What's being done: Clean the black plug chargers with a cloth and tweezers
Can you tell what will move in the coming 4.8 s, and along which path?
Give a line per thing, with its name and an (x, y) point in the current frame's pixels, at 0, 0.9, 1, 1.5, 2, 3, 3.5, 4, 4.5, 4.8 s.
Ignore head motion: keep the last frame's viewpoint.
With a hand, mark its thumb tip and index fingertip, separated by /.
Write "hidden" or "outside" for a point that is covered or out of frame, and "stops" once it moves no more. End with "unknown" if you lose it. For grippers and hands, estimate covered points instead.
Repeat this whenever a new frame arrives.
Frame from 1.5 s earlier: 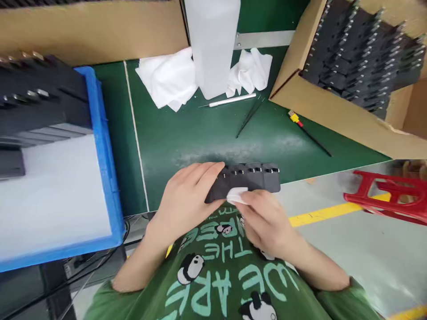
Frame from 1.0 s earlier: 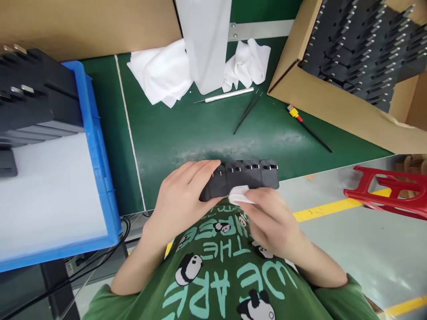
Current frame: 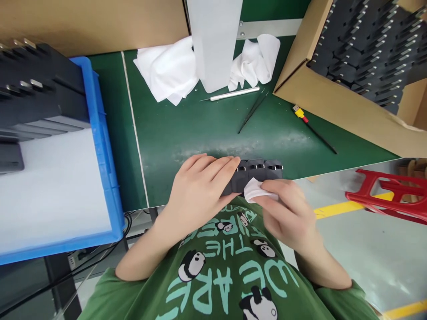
white cleaning cloth: (255, 190) (214, 195) (238, 196) (238, 187) (235, 190) (283, 148) (278, 140) stops
black tweezers: (252, 110) (252, 110) (252, 110) (252, 110) (252, 110) (252, 110) (252, 110) (271, 142) (305, 196) (303, 198)
bunch of three black chargers: (230, 180) (219, 177) (221, 179) (223, 178) (223, 175) (236, 174) (236, 173) (234, 176) stops
left hand: (234, 185)/(237, 162) (215, 183)/(221, 166) (219, 189)/(220, 165) (229, 188)/(224, 164) (224, 185)/(222, 164) (234, 184)/(230, 160) (234, 184)/(230, 161) (237, 185)/(231, 161) (233, 181)/(231, 161) (232, 180)/(231, 162)
right hand: (263, 198)/(248, 200) (226, 207)/(216, 209) (249, 210)/(234, 216) (244, 204)/(231, 203) (244, 210)/(231, 210) (300, 156)/(308, 139) (291, 123)/(275, 112) (321, 159)/(336, 144) (275, 200)/(285, 194) (273, 201)/(283, 195)

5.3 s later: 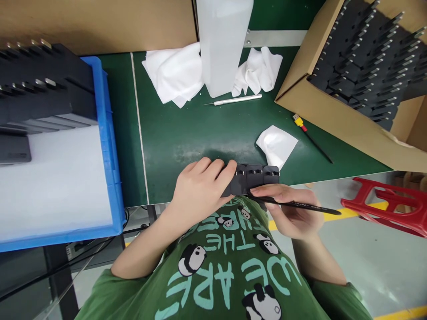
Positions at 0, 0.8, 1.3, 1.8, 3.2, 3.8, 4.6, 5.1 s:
white cleaning cloth: (277, 145) (277, 145) (277, 145) (277, 145) (277, 145) (277, 145) (187, 256) hidden
black tweezers: (295, 204) (293, 205) (293, 205) (293, 206) (336, 141) (326, 145) stops
bunch of three black chargers: (235, 181) (235, 181) (235, 182) (235, 182) (234, 180) (148, 211) (150, 190) (172, 201)
pair of black chargers: (263, 176) (263, 176) (263, 176) (263, 176) (263, 182) (269, 198) stops
left hand: (231, 182)/(231, 165) (231, 183)/(231, 166) (232, 183)/(231, 165) (232, 183)/(230, 165) (237, 189)/(232, 162) (19, 181)/(166, 168) (37, 157)/(171, 156) unknown
right hand: (268, 205)/(275, 201) (267, 205)/(275, 199) (268, 205)/(275, 200) (266, 205)/(275, 200) (324, 154)/(325, 143) (289, 158)/(291, 146) (237, 252)/(208, 241) unknown

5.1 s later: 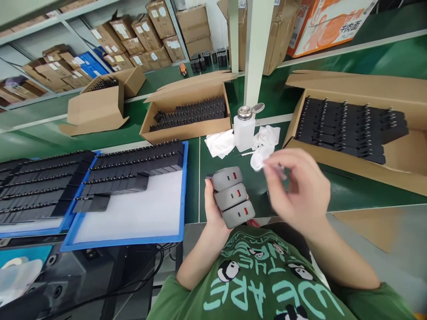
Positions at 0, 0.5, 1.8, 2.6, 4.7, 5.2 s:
white cleaning cloth: (260, 157) hidden hidden (289, 172) stops
black tweezers: (317, 172) (317, 172) (317, 172) (317, 172) hidden (319, 250)
bunch of three black chargers: (228, 194) (237, 200) (234, 214) (232, 208) (240, 204) (238, 203)
right hand: (253, 180)/(240, 186) (257, 165)/(241, 166) (251, 204)/(229, 180) (330, 171)/(323, 164) unknown

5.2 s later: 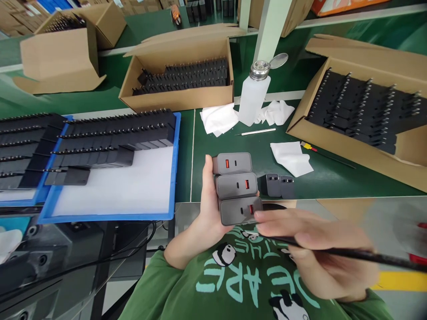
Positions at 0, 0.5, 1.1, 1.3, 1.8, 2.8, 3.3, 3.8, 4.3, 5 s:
black tweezers: (344, 253) (340, 244) (337, 236) (333, 236) (380, 227) (318, 161) stops
bunch of three black chargers: (237, 187) (229, 176) (233, 178) (234, 179) (231, 178) (228, 175) (224, 176) (221, 179) (223, 178) (229, 179)
left hand: (208, 153)/(242, 173) (200, 148)/(233, 161) (205, 147)/(238, 167) (205, 147)/(239, 168) (204, 149)/(234, 164) (237, 193)/(225, 155) (225, 186)/(219, 165) (223, 189)/(221, 166) (223, 189)/(220, 166) (234, 182)/(232, 165)

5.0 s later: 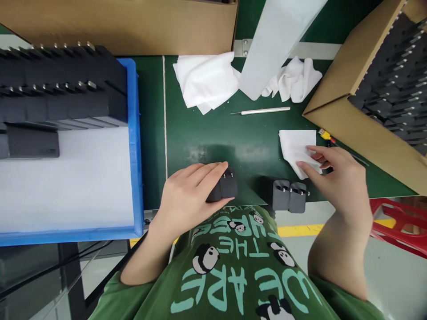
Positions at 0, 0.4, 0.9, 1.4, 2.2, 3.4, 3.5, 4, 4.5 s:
white cleaning cloth: (298, 151) (228, 185) (244, 190) (297, 173) (217, 153) stops
bunch of three black chargers: (222, 186) (212, 194) (223, 186) (227, 189) (213, 190) (208, 190) (209, 192) (210, 190) (214, 191)
left hand: (228, 190)/(227, 167) (226, 187)/(226, 169) (226, 188)/(226, 169) (234, 207)/(223, 162) (207, 202)/(202, 173) (206, 198)/(208, 180) (211, 199)/(208, 182) (208, 199)/(207, 182) (205, 203)/(198, 174)
right hand: (301, 160)/(305, 152) (249, 220)/(235, 215) (244, 214)/(229, 202) (320, 176)/(300, 163) (225, 197)/(227, 167) (208, 212)/(205, 195) (214, 213)/(209, 205) (211, 209)/(208, 193) (196, 214)/(226, 170)

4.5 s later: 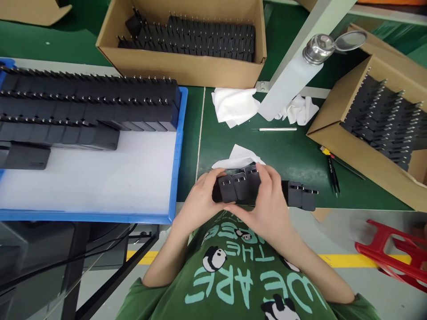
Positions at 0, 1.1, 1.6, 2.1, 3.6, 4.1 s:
bunch of three black chargers: (238, 187) outside outside (403, 166) stops
pair of black chargers: (302, 196) (302, 196) (302, 196) (302, 196) (306, 241) (295, 238)
right hand: (225, 204)/(254, 165) outside (418, 169)/outside outside (311, 244)/(329, 230) (300, 245)/(315, 224)

